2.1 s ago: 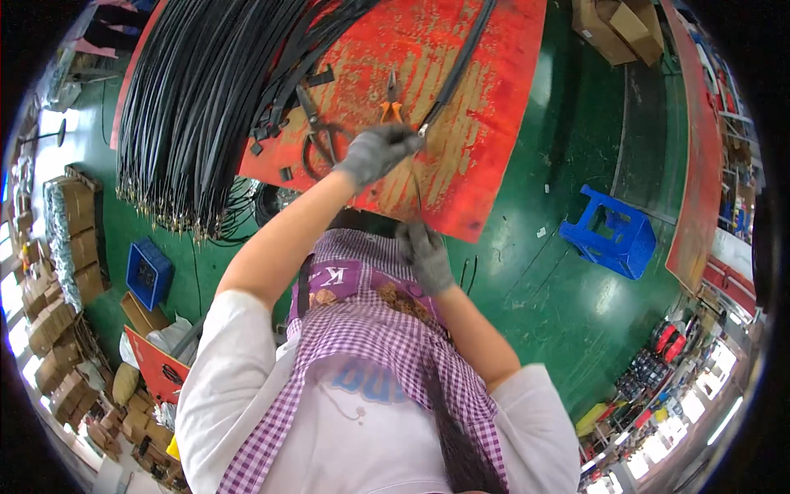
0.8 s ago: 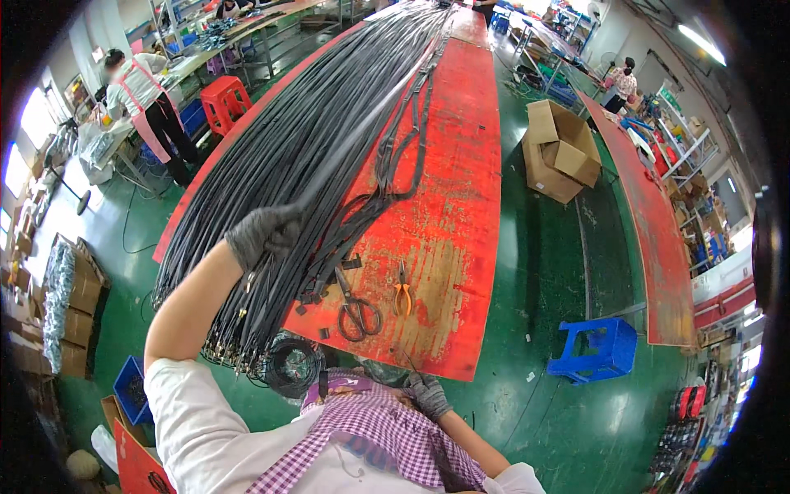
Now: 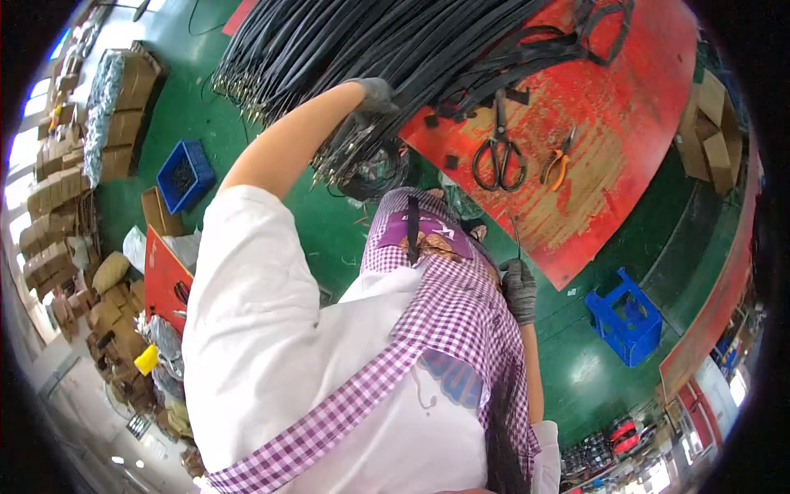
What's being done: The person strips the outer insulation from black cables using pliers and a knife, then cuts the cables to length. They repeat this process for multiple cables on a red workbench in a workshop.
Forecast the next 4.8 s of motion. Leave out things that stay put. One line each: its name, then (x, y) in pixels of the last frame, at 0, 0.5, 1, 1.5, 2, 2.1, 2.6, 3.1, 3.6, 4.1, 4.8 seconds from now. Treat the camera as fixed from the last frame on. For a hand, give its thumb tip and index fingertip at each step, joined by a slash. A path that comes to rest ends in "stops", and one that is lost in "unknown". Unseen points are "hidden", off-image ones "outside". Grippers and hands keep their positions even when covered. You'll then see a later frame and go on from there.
black sleeved cable with metal tip: (426, 68) (415, 97) (419, 98) (406, 103) hidden hidden hidden hidden hidden hidden hidden
short thin black wire: (517, 241) (513, 248) (510, 251) (512, 272) hidden hidden hidden hidden hidden hidden hidden
long flat black sleeve: hidden hidden hidden hidden hidden hidden hidden (592, 27) (584, 23) hidden (713, 88)
left hand: (398, 115)/(388, 109) (379, 151)/(380, 139) (381, 148)/(377, 137) (373, 153)/(365, 145) (476, 195)/(481, 187) (511, 204)/(520, 199) (483, 136)/(486, 124) (472, 141)/(472, 135) stops
right hand: (512, 269)/(506, 270) (509, 273)/(501, 279) (504, 277)/(500, 279) (493, 290)/(497, 284) (495, 246)/(497, 231) (483, 230)/(478, 215) (482, 195)/(487, 187) (594, 113)/(587, 118) (565, 33)/(576, 40) unknown

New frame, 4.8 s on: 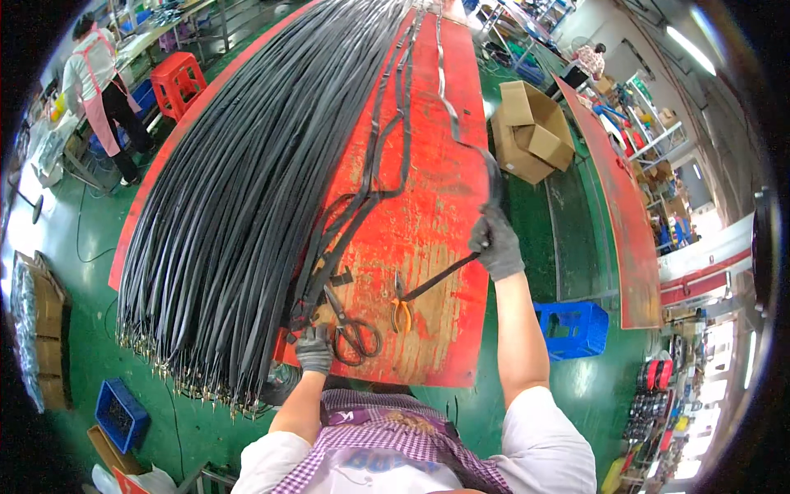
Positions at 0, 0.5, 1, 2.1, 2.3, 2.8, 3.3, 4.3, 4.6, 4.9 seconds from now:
short thin black wire: hidden hidden hidden hidden hidden (448, 408) (468, 398) hidden hidden hidden
long flat black sleeve: (475, 151) (433, 239) (456, 268) hidden hidden hidden hidden (446, 206) stops
pair of black cables with terminals: (453, 408) (453, 408) (453, 408) (453, 408) (453, 408) (456, 431) (476, 421) (530, 443) (516, 482) (489, 490)
black cable with metal rod and brass fitting: hidden hidden hidden hidden (493, 453) (493, 453) (495, 409) (542, 472) (578, 472) (595, 473)
left hand: (327, 338)/(324, 328) (327, 331)/(323, 326) (357, 362)/(357, 359) (473, 426)/(471, 418) (475, 419)/(474, 414) (457, 401)/(457, 398) (478, 401)/(477, 402) (540, 416)/(539, 415) (524, 454)/(525, 448) (463, 477)/(466, 465)
right hand: (484, 215)/(476, 220) (451, 290)/(449, 293) (448, 306)/(443, 312) (468, 467)/(467, 467) (461, 444)/(463, 443) (456, 415)/(457, 414) (494, 411)/(496, 412) (536, 465)/(533, 466) (559, 455)/(557, 452) (582, 451)/(579, 444)

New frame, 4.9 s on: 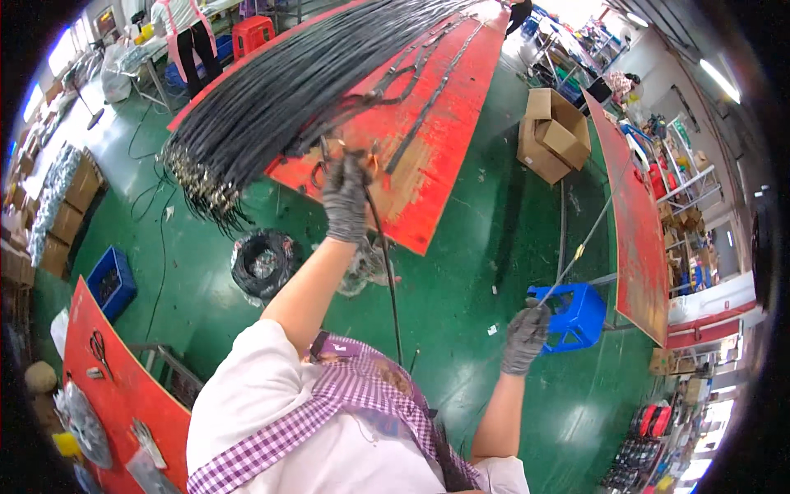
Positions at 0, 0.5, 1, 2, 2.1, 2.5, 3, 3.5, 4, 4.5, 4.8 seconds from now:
pair of black cables with terminals: (389, 266) (289, 225) (344, 250) (369, 304) (375, 311) (392, 322) (409, 333) (425, 326) (422, 332) (406, 365) (396, 377)
black cable with metal rod and brass fitting: (543, 301) (382, 188) (366, 244) (374, 402) (371, 405) (373, 413) (391, 424) (407, 434) (396, 450) (429, 476) (437, 493)
left hand: (350, 161)/(357, 156) (227, 98)/(230, 92) (334, 230)/(342, 215) (369, 331)/(382, 315) (377, 342)/(387, 331) (390, 359)/(396, 348) (406, 378)/(414, 365) (417, 361)/(433, 343) (417, 372)/(430, 362) (431, 398)/(443, 379) (441, 411)/(453, 411)
right hand: (533, 316)/(531, 311) (400, 224)/(401, 217) (388, 270)/(392, 256) (399, 372)/(401, 359) (401, 368)/(403, 353) (407, 371)/(406, 348) (411, 385)/(417, 368) (435, 371)/(435, 360) (426, 381)/(427, 370) (452, 390)/(453, 380) (454, 405)/(452, 384)

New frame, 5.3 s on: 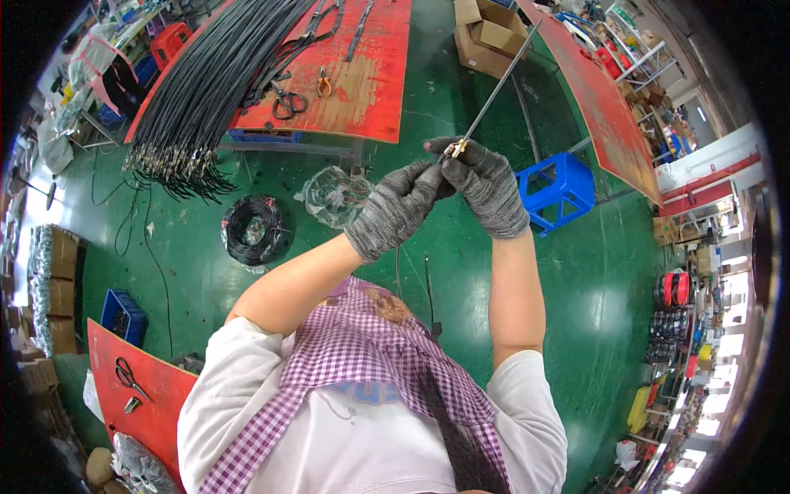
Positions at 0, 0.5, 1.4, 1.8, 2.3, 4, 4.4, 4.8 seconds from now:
pair of black cables with terminals: (436, 169) (439, 159) (455, 165) (456, 176) (436, 166) (313, 120) (322, 126) (318, 141)
black cable with metal rod and brass fitting: (459, 147) (458, 138) (473, 149) (472, 163) (452, 154) (317, 112) (325, 117) (319, 131)
left hand: (440, 172)/(450, 176) (439, 172)/(439, 164) (453, 183)/(456, 177) (451, 187)/(459, 183) (433, 178)/(438, 174) (314, 119)/(317, 120) (324, 124)/(327, 123) (317, 148)/(314, 143)
right hand: (444, 165)/(436, 150) (456, 171)/(459, 168) (469, 167)/(476, 167) (466, 173)/(455, 168) (444, 163)/(438, 161) (313, 94)/(322, 89) (362, 135)/(372, 131) (361, 144)/(371, 135)

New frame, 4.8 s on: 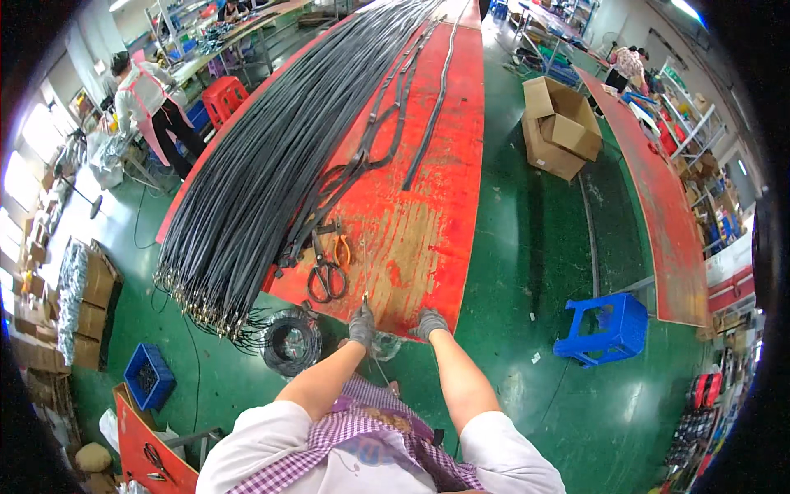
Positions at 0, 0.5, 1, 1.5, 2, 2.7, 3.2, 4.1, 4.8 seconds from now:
left hand: (363, 317)/(359, 311) (358, 304)/(363, 309) stops

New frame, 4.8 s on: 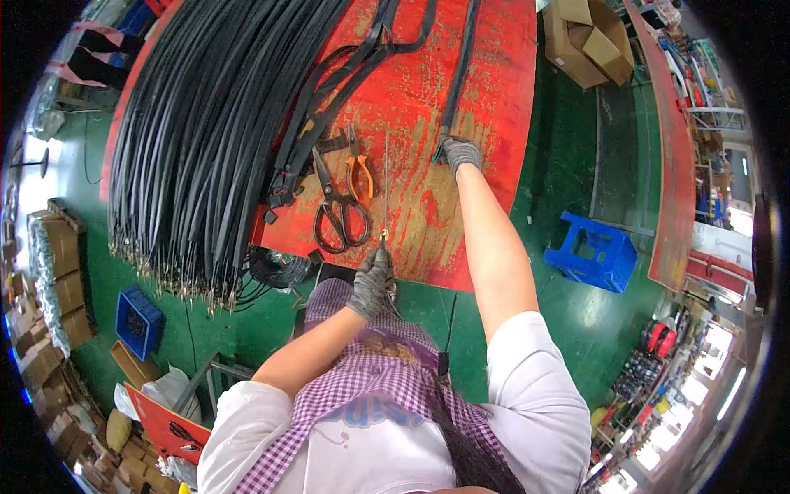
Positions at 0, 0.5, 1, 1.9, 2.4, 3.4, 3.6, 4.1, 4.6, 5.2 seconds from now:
pair of black cables with terminals: (381, 249) (363, 225) (371, 235) (425, 243) (430, 220) (349, 283) (372, 265) (410, 271) (442, 318) (449, 333)
black cable with metal rod and brass fitting: (384, 235) (364, 207) (372, 211) (432, 225) (440, 208) (362, 272) (383, 256) (428, 267) (459, 318) (457, 321)
pull wire with green loop: (439, 151) (407, 199) (433, 229) (437, 267) (449, 228) (405, 219) (390, 237) (415, 265) (449, 311) (464, 295)
left hand: (383, 251)/(387, 255) (363, 223)/(367, 234) (371, 226)/(379, 235) (427, 238)/(431, 248) (433, 221)/(432, 228) (347, 283)/(352, 290) (371, 265)/(372, 279) (410, 273)/(411, 275) (432, 324)/(444, 311) (409, 279)/(419, 276)
right hand: (438, 136)/(442, 150) (422, 187)/(424, 195) (421, 249)/(423, 247) (434, 274)/(438, 263) (448, 230)/(441, 227) (404, 223)/(400, 210) (393, 249)/(386, 233) (420, 280)/(418, 267) (434, 333)/(433, 310) (441, 341)/(432, 335)

